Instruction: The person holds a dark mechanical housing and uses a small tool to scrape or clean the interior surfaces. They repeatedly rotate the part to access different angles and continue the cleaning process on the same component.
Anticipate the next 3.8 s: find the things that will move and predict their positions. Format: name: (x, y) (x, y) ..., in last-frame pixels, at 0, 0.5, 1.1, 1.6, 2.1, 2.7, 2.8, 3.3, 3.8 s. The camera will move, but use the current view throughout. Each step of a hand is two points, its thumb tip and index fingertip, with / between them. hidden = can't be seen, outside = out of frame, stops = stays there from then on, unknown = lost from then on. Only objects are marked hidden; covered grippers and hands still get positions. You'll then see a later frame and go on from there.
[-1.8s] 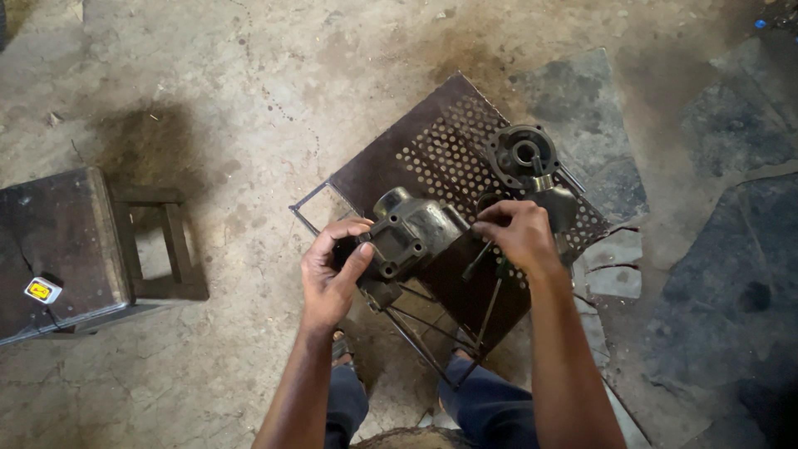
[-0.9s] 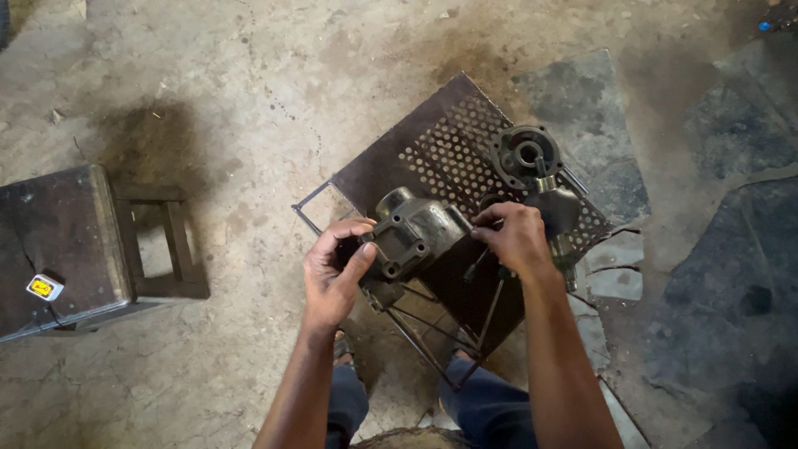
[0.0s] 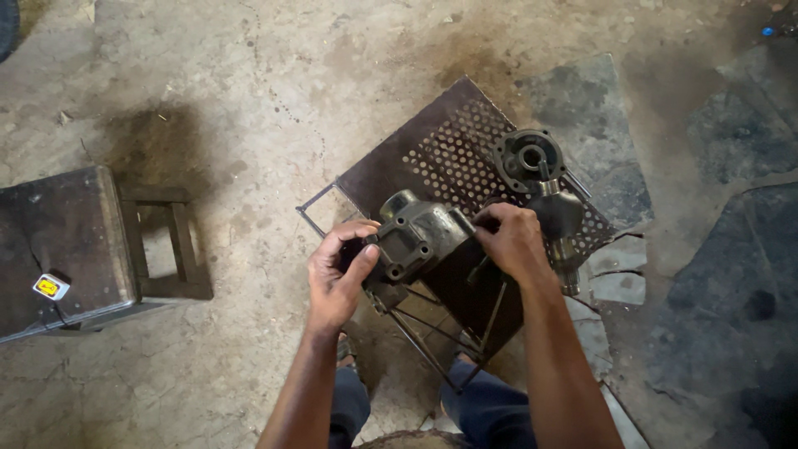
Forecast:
left hand: (373, 249)/(371, 234) (374, 248)/(371, 233) (375, 249)/(366, 231) (366, 245)/(368, 217) (362, 247)/(373, 227) (369, 242)/(371, 228) (371, 243)/(368, 229) (372, 243)/(368, 230) (379, 249)/(374, 219)
right hand: (475, 227)/(475, 216) (474, 231)/(474, 220) (413, 251)/(424, 212) (383, 280)/(394, 211) (408, 284)/(390, 213) (404, 286)/(390, 216) (401, 284)/(393, 220) (401, 285)/(399, 234) (405, 277)/(424, 240)

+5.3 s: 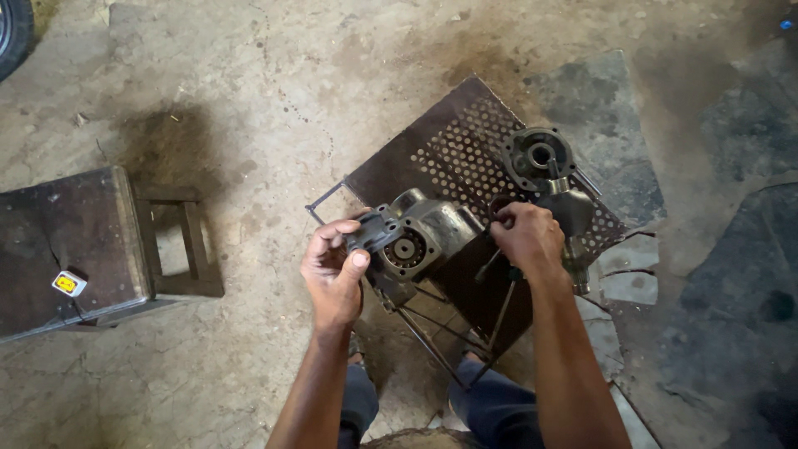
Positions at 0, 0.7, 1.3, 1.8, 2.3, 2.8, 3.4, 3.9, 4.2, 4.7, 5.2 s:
square metal cover plate with bolt holes: (373, 232) (372, 231) (372, 232) (372, 231) (371, 231) (370, 231) (374, 231) (378, 225) (398, 243) (403, 243) (444, 210)
thin metal spacer ring: (503, 208) (507, 208) (510, 204) (458, 206) (404, 247) stops
left hand: (363, 252)/(354, 226) (361, 253)/(352, 227) (361, 253)/(354, 228) (360, 251)/(351, 227) (359, 251)/(350, 227) (358, 251)/(351, 228) (363, 251)/(352, 228) (384, 259)/(355, 226) (416, 282)/(390, 238) (378, 247)/(374, 231) (339, 233)/(344, 219)
right hand: (497, 224)/(501, 216) (501, 218)/(511, 214) (508, 205)/(513, 186) (463, 204)/(468, 184) (413, 250)/(416, 217) (408, 278)/(414, 217) (409, 272)/(411, 226) (428, 232)/(425, 209) (422, 240)/(414, 212) (422, 235)/(416, 212) (465, 215)/(453, 179)

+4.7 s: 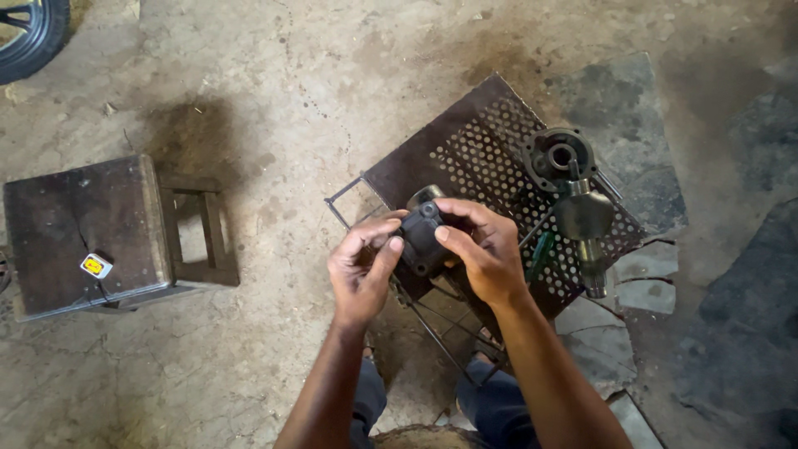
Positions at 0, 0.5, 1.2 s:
square metal cover plate with bolt holes: (424, 238) (466, 206) (472, 200)
left hand: (398, 241)/(395, 225) (361, 225)/(366, 211) (402, 239)/(387, 208)
right hand: (443, 230)/(438, 208) (487, 212)/(477, 176) (470, 211)/(482, 170)

